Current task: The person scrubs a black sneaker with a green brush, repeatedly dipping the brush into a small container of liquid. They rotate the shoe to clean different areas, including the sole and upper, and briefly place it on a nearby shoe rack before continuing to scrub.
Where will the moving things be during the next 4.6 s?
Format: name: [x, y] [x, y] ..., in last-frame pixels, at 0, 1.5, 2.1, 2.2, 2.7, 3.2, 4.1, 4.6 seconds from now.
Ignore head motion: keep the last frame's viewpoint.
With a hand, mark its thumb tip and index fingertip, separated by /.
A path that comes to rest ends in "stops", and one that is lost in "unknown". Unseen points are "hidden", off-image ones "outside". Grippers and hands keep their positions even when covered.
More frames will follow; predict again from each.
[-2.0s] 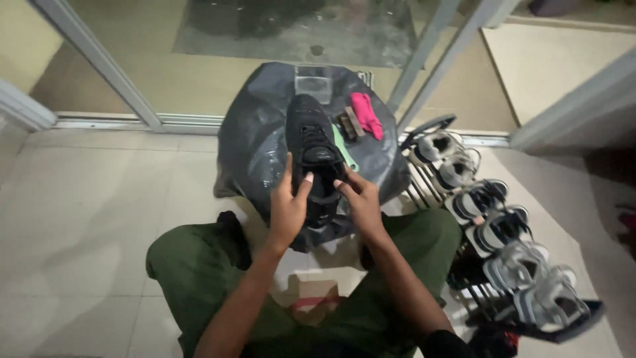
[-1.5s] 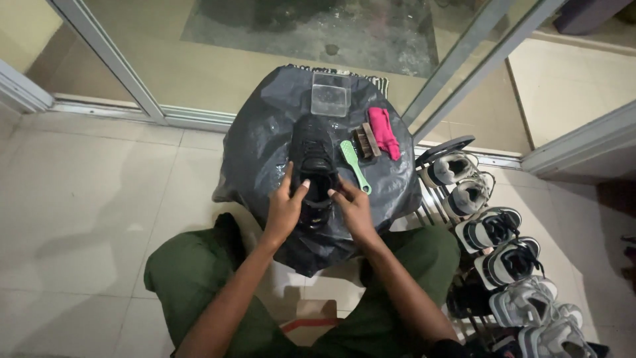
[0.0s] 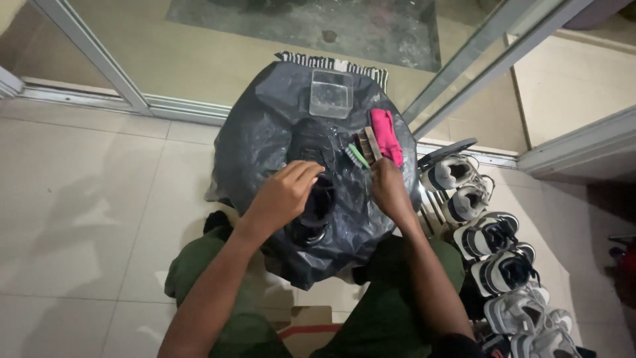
black sneaker: [311, 184] [305, 176] [302, 176] [303, 175] [281, 178] [275, 179] [271, 170] [272, 170]
green scrub brush: [363, 162] [337, 97] [350, 97] [353, 95] [352, 103] [342, 161] [291, 203] [288, 204]
left hand: [314, 181]/[321, 170] [337, 221]/[331, 180] [321, 220]/[323, 180] [315, 220]/[322, 183] [272, 193]/[273, 161] [260, 180]/[257, 155] [253, 177]/[255, 154] [262, 172]/[258, 154]
right hand: [374, 175]/[373, 167] [343, 110]/[339, 109] [365, 109]/[361, 105] [367, 108]/[360, 102] [359, 123]/[357, 115] [352, 176]/[352, 167] [310, 227]/[305, 227] [314, 228]/[306, 219]

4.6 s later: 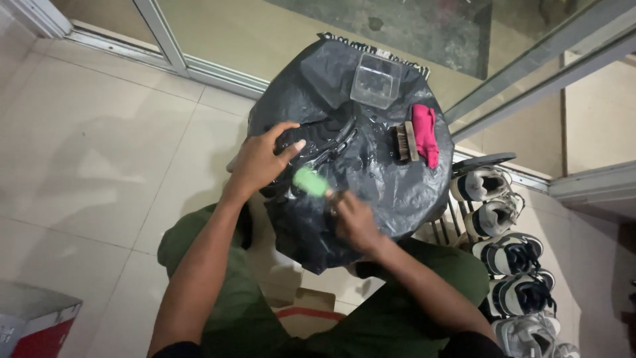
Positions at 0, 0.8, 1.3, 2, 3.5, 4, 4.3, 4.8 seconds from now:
green scrub brush: [317, 186] [353, 159] [369, 136] [367, 134] [301, 199] [326, 172] [335, 164] [344, 165]
right hand: [339, 214]/[333, 204] [369, 181]/[361, 183] [377, 158]/[372, 160] [381, 153]/[378, 155] [324, 220]/[316, 214] [339, 197]/[334, 192] [349, 185]/[344, 185] [354, 190]/[350, 187]

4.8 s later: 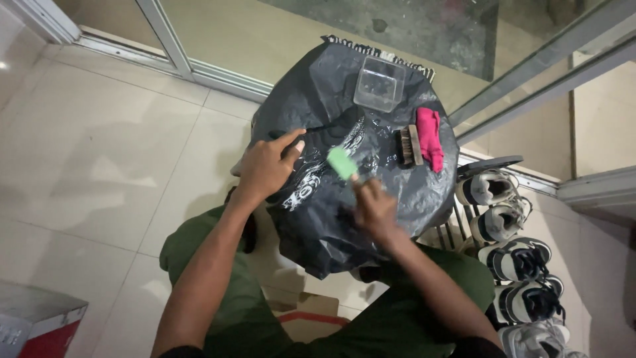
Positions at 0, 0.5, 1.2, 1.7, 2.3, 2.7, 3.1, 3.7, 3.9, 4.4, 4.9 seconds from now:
black sneaker: [316, 153] [320, 152] [314, 163] [315, 161] [308, 165] stops
green scrub brush: [347, 169] [354, 162] [385, 149] [385, 156] [383, 158] [382, 158] [378, 159] [364, 174] [376, 161] [378, 161] [362, 174]
left hand: [302, 147]/[303, 135] [303, 142]/[303, 136] [293, 137]/[294, 130] [290, 136]/[293, 131] [288, 137]/[290, 134] [289, 138]/[290, 135] [287, 139]/[288, 134] [287, 139]/[288, 137] stops
right hand: [358, 194]/[353, 191] [367, 181]/[361, 185] [396, 173]/[392, 172] [396, 178]/[391, 176] [390, 180]/[387, 179] [388, 177]/[385, 174] [384, 180]/[382, 177] [371, 196]/[366, 203] [383, 174]/[381, 172] [384, 178]/[381, 174] [375, 197]/[368, 195]

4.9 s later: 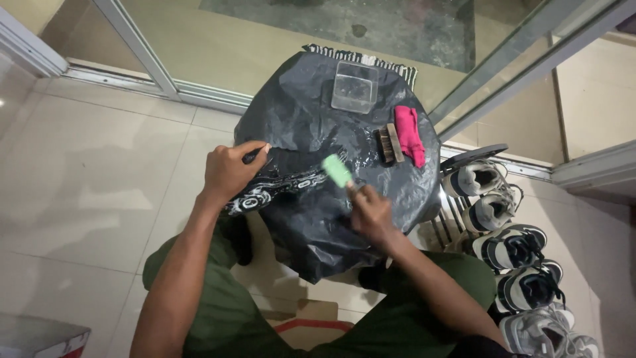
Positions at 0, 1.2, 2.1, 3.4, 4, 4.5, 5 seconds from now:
black sneaker: [286, 175] [294, 151] [303, 162] [293, 164] stops
green scrub brush: [342, 177] [357, 168] [358, 185] [305, 235] [319, 209] [318, 206] [318, 212]
left hand: [267, 152]/[265, 150] [297, 164]/[280, 150] [303, 218]/[294, 200] [314, 204]/[298, 207] stops
right hand: [357, 198]/[349, 197] [364, 189]/[364, 180] [363, 201]/[362, 191] [294, 262]/[297, 254] [317, 223]/[318, 217] [316, 224]/[317, 216] [315, 237]/[316, 227]

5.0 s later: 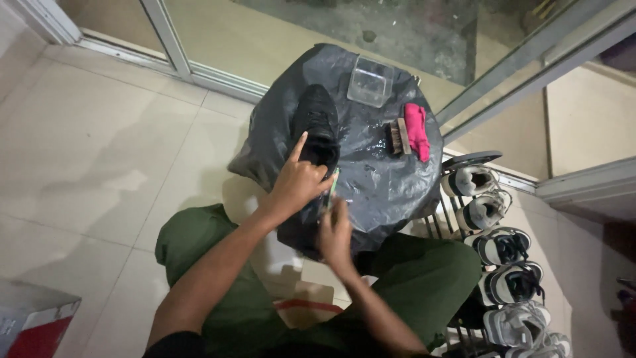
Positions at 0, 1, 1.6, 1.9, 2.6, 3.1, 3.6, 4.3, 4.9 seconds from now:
black sneaker: [315, 137] [310, 139] [325, 142] [325, 134] [325, 135] [324, 136] [326, 135] [330, 140] [337, 138]
green scrub brush: [332, 190] [352, 228] [408, 163] [365, 168] [348, 176] [356, 176] [364, 168] [364, 174] [353, 178]
left hand: [335, 176]/[319, 177] [326, 188]/[312, 175] [346, 131]/[335, 135] [344, 121]/[325, 138] [340, 119]/[319, 139] [337, 119]/[317, 141] [340, 118]/[318, 142] [343, 123]/[325, 146] [353, 128]/[330, 154]
right hand: [327, 213]/[328, 203] [355, 254]/[360, 235] [412, 174]/[419, 163] [375, 173]/[381, 164] [356, 181]/[360, 177] [364, 173]/[368, 169] [373, 167]/[378, 161] [375, 169]/[380, 166] [363, 175]/[368, 167]

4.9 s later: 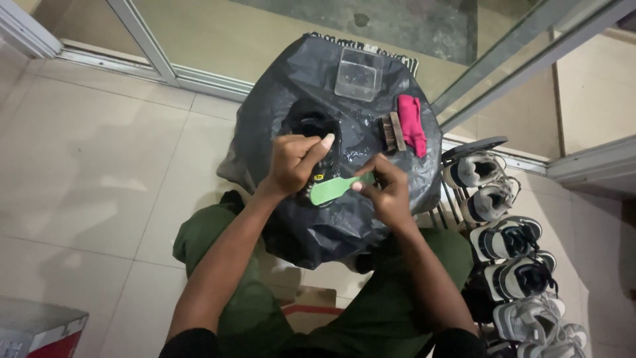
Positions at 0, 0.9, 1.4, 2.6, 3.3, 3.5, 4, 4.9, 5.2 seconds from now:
green scrub brush: [339, 187] [344, 215] [343, 220] [341, 225] [346, 219] [342, 227] [343, 228] [340, 226] [342, 223]
left hand: [331, 138]/[309, 166] [345, 194]/[324, 202] [345, 194]/[324, 210] [352, 202]/[326, 213] stops
right hand: [350, 183]/[354, 174] [364, 204]/[367, 206] [358, 215]/[363, 221] [358, 227]/[357, 225] [360, 218]/[364, 225] [361, 226]/[363, 228] [362, 227]/[363, 230] [355, 227]/[359, 228] [360, 221]/[362, 226]

